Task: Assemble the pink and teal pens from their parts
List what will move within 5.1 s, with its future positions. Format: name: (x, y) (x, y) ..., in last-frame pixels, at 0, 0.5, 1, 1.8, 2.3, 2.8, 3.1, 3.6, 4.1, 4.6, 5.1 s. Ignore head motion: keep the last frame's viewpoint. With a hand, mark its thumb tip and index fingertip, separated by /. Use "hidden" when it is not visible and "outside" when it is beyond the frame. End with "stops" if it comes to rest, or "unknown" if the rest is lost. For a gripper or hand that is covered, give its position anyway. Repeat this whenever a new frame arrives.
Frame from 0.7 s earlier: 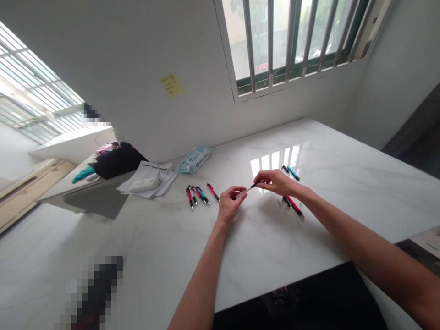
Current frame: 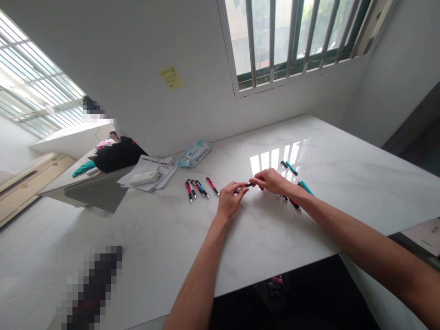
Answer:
right hand: (250, 180)/(258, 189) (251, 183)/(254, 186) (250, 182)/(251, 187) (251, 185)/(249, 183) (251, 182)/(254, 186) stops

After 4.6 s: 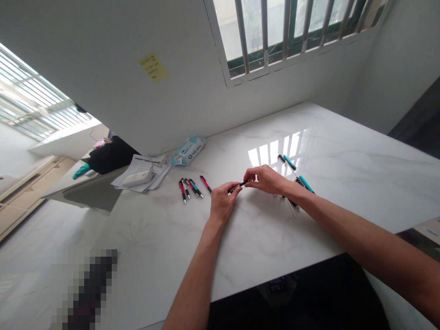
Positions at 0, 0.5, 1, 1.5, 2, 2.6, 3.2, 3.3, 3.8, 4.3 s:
left hand: (241, 188)/(241, 184) (239, 188)/(241, 184) (237, 187)/(238, 184) (239, 185)/(238, 183) (239, 186)/(236, 184) (213, 186)/(202, 183) (201, 187)/(200, 189) (202, 187)/(199, 187) (198, 186)/(198, 185) (191, 192)/(192, 182)
right hand: (246, 185)/(245, 183) (245, 188)/(245, 185) (244, 188)/(246, 186) (241, 187)/(244, 185) (240, 186)/(243, 184) (252, 183)/(254, 183) (252, 186)/(255, 186) stops

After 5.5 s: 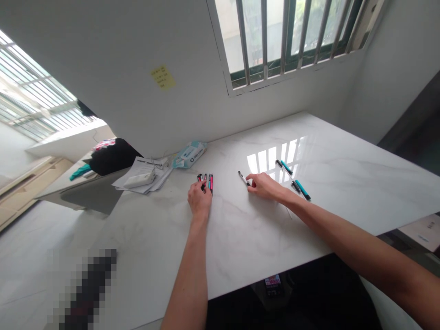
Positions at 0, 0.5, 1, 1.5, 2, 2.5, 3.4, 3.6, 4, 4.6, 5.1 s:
white pen with black grip: (244, 180) (220, 185) (217, 190) stops
black pen top with clip: (278, 164) (278, 164) (278, 164) (278, 164) (278, 164) (279, 163) (249, 174) (247, 174) (233, 174) (236, 175) (244, 177)
small white click mechanism piece: hidden hidden hidden hidden hidden hidden hidden hidden (278, 156) (267, 160) (253, 174)
left hand: (205, 187)/(206, 181) (203, 188)/(202, 180) (213, 188)/(212, 178) (211, 186)/(212, 180) (211, 185)/(214, 181) (211, 185)/(215, 181) (251, 170)/(246, 168) (254, 172)/(247, 172) (240, 170)/(238, 172) (240, 174)/(240, 174) (253, 176)/(250, 175)
right hand: (251, 188)/(246, 181) (225, 194)/(223, 187) (275, 158)/(265, 156) (288, 166)/(275, 158) (287, 167)/(276, 159) (284, 168)/(275, 159) (254, 180)/(248, 170) (250, 186)/(244, 176) (277, 154)/(278, 155) (266, 162)/(266, 161) (254, 175)/(253, 172)

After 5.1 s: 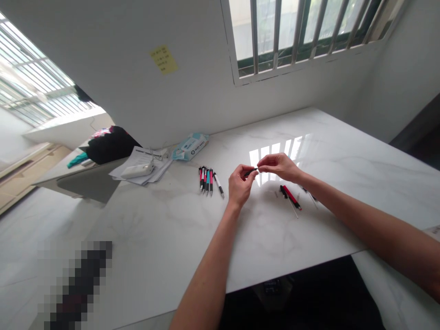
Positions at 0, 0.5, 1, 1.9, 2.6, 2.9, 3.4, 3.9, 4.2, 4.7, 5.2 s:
teal pen barrel: (293, 163) (293, 163) (293, 163) (293, 163) (293, 163) (293, 163) (293, 163) (293, 163) (297, 158) (266, 178) (264, 177)
black pen top with clip: (248, 172) (249, 172) (249, 173) (251, 174) (251, 174) (251, 173) (247, 167) (246, 166) (249, 166) (258, 170) (257, 169)
left hand: (258, 171)/(254, 171) (259, 171)/(256, 171) (260, 172)/(256, 172) (261, 173)/(258, 174) (261, 173)/(258, 175) (261, 173)/(258, 173) (254, 166)/(253, 168) (253, 166)/(252, 169) (256, 167)/(256, 170) (266, 174)/(264, 176) (264, 173)/(262, 177)
right hand: (259, 170)/(258, 167) (259, 169)/(258, 168) (259, 171)/(257, 169) (260, 172)/(261, 175) (261, 175)/(260, 175) (260, 172)/(264, 181) (263, 162)/(266, 171) (286, 158)/(286, 155) (287, 154)/(284, 151) (262, 171)/(262, 167) (282, 169)/(282, 164)

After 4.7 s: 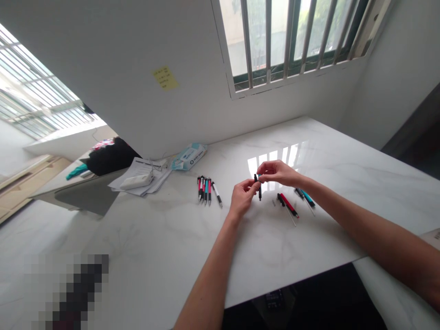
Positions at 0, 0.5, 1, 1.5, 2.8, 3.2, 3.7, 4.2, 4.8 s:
thin ink refill: hidden hidden hidden hidden hidden hidden hidden (291, 173) (295, 162)
right hand: (259, 180)/(259, 176) (279, 177)/(280, 172) (281, 174)/(280, 174) (266, 169)/(266, 168) (261, 176)/(262, 173) (262, 177)/(263, 174) (261, 176)/(262, 175) (283, 165)/(284, 163) (300, 165)/(300, 164)

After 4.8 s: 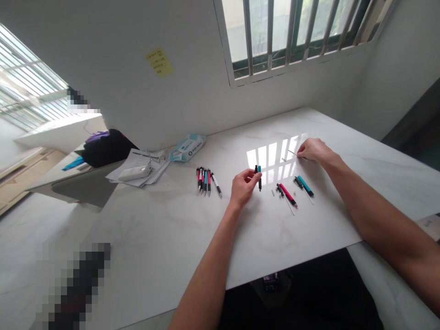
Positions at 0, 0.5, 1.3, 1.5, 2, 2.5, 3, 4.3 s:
thin ink refill: (294, 153) (289, 149) (265, 149) (264, 151) (265, 153) (261, 160) (261, 162) (263, 167)
right hand: (298, 156)/(299, 155) (290, 150)/(288, 151) (268, 150)/(266, 150) (267, 152)/(265, 152) (265, 157)/(265, 156) (279, 162)/(281, 157) (281, 164)/(281, 165) (267, 165)/(263, 162)

